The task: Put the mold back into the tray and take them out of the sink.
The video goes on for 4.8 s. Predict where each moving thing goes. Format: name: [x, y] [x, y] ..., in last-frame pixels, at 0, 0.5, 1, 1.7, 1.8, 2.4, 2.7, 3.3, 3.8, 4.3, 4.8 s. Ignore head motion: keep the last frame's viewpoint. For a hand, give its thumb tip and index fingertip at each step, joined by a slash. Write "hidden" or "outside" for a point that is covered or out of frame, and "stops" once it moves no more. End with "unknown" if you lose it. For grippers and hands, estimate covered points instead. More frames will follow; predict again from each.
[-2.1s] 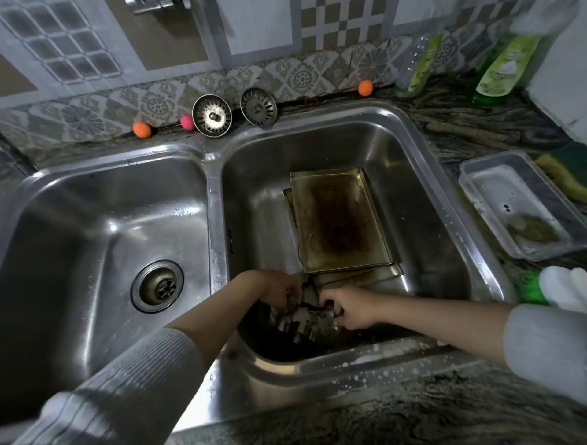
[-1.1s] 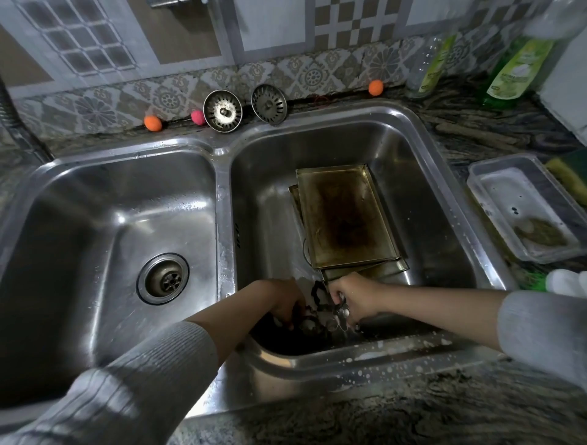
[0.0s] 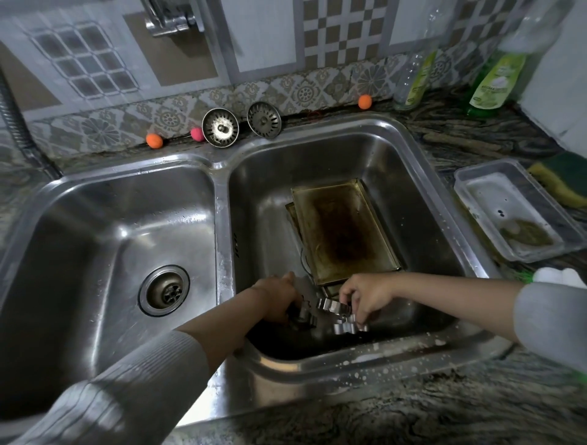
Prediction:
bunch of small metal cookie molds (flower shape): [301, 313] [303, 294] [292, 280] [294, 282] [293, 280] [302, 247] [325, 232] [321, 232] [314, 237] [314, 237] [307, 237]
bunch of metal cookie molds (gingerbread and round shapes): [342, 317] [344, 313] [333, 316] [328, 317] [327, 324] [337, 265] [351, 227] [351, 238] [350, 242] stops
left hand: [288, 319]/[300, 304] [286, 303]/[294, 287] [277, 292]/[285, 277] [282, 292]/[289, 277] [282, 291]/[289, 275] [295, 262]/[297, 248] [321, 248]/[317, 233] [326, 246]/[313, 206] [309, 251]/[303, 236] [308, 256]/[302, 252] [308, 256]/[302, 248]
right hand: [358, 324]/[344, 312] [360, 316]/[346, 308] [347, 314]/[339, 312] [340, 322]/[335, 319] [337, 326]/[331, 322] [350, 271]/[345, 266] [360, 238]/[358, 228] [358, 250]/[364, 219] [364, 227]/[371, 230] [352, 238]/[374, 231] [345, 234]/[359, 233]

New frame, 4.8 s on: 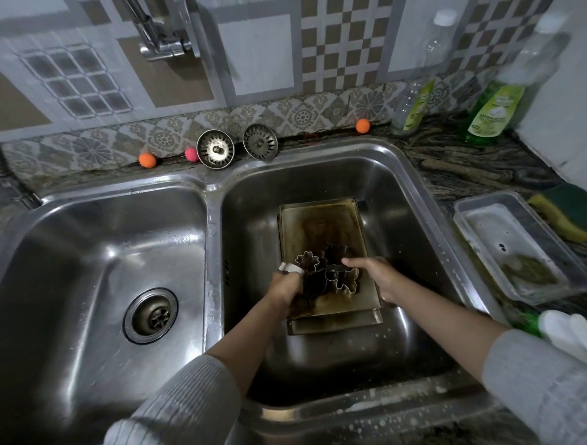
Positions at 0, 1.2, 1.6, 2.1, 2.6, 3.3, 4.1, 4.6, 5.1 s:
stack of stained metal baking trays: [327, 261] [342, 130] [341, 107] [325, 85] [312, 78] [305, 41] outside outside hidden
bunch of small metal cookie molds (flower shape): [302, 265] [302, 161] [303, 151] [295, 140] [283, 134] [281, 117] [270, 90] [243, 112] [264, 145]
bunch of metal cookie molds (gingerbread and round shapes): [341, 270] [359, 172] [363, 160] [354, 143] [343, 137] [344, 112] [344, 57] [348, 92] hidden
left hand: [302, 283]/[296, 272] [338, 181]/[293, 131] [337, 170]/[293, 121] [332, 159]/[286, 110] [323, 154]/[272, 101] [328, 136]/[259, 60] [329, 107]/[243, 27] [329, 128]/[208, 25] [359, 149]/[229, 50]
right hand: [341, 261]/[356, 258] [355, 159]/[428, 79] [358, 153]/[432, 60] [350, 141]/[427, 30] [338, 135]/[415, 12] [338, 113]/outside [335, 77]/outside unknown

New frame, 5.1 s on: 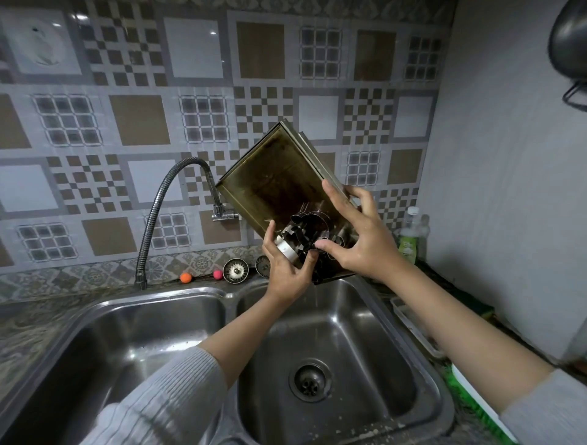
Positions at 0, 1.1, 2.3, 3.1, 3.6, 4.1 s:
stack of stained metal baking trays: [288, 200] [307, 213] [32, 428] [11, 339] [21, 326] [3, 327]
bunch of small metal cookie molds (flower shape): [291, 243] [297, 239] [6, 415] outside outside outside
bunch of metal cookie molds (gingerbread and round shapes): [321, 232] [324, 233] [61, 424] [19, 341] [27, 329] [10, 326]
left hand: [319, 246]/[276, 219] [319, 248]/[281, 219] [20, 432]/[12, 375] outside [7, 327]/outside outside
right hand: [316, 242]/[328, 179] [321, 233]/[340, 181] [36, 414]/[130, 358] [16, 324]/[67, 308] [25, 315]/[71, 302] [15, 305]/[61, 289]

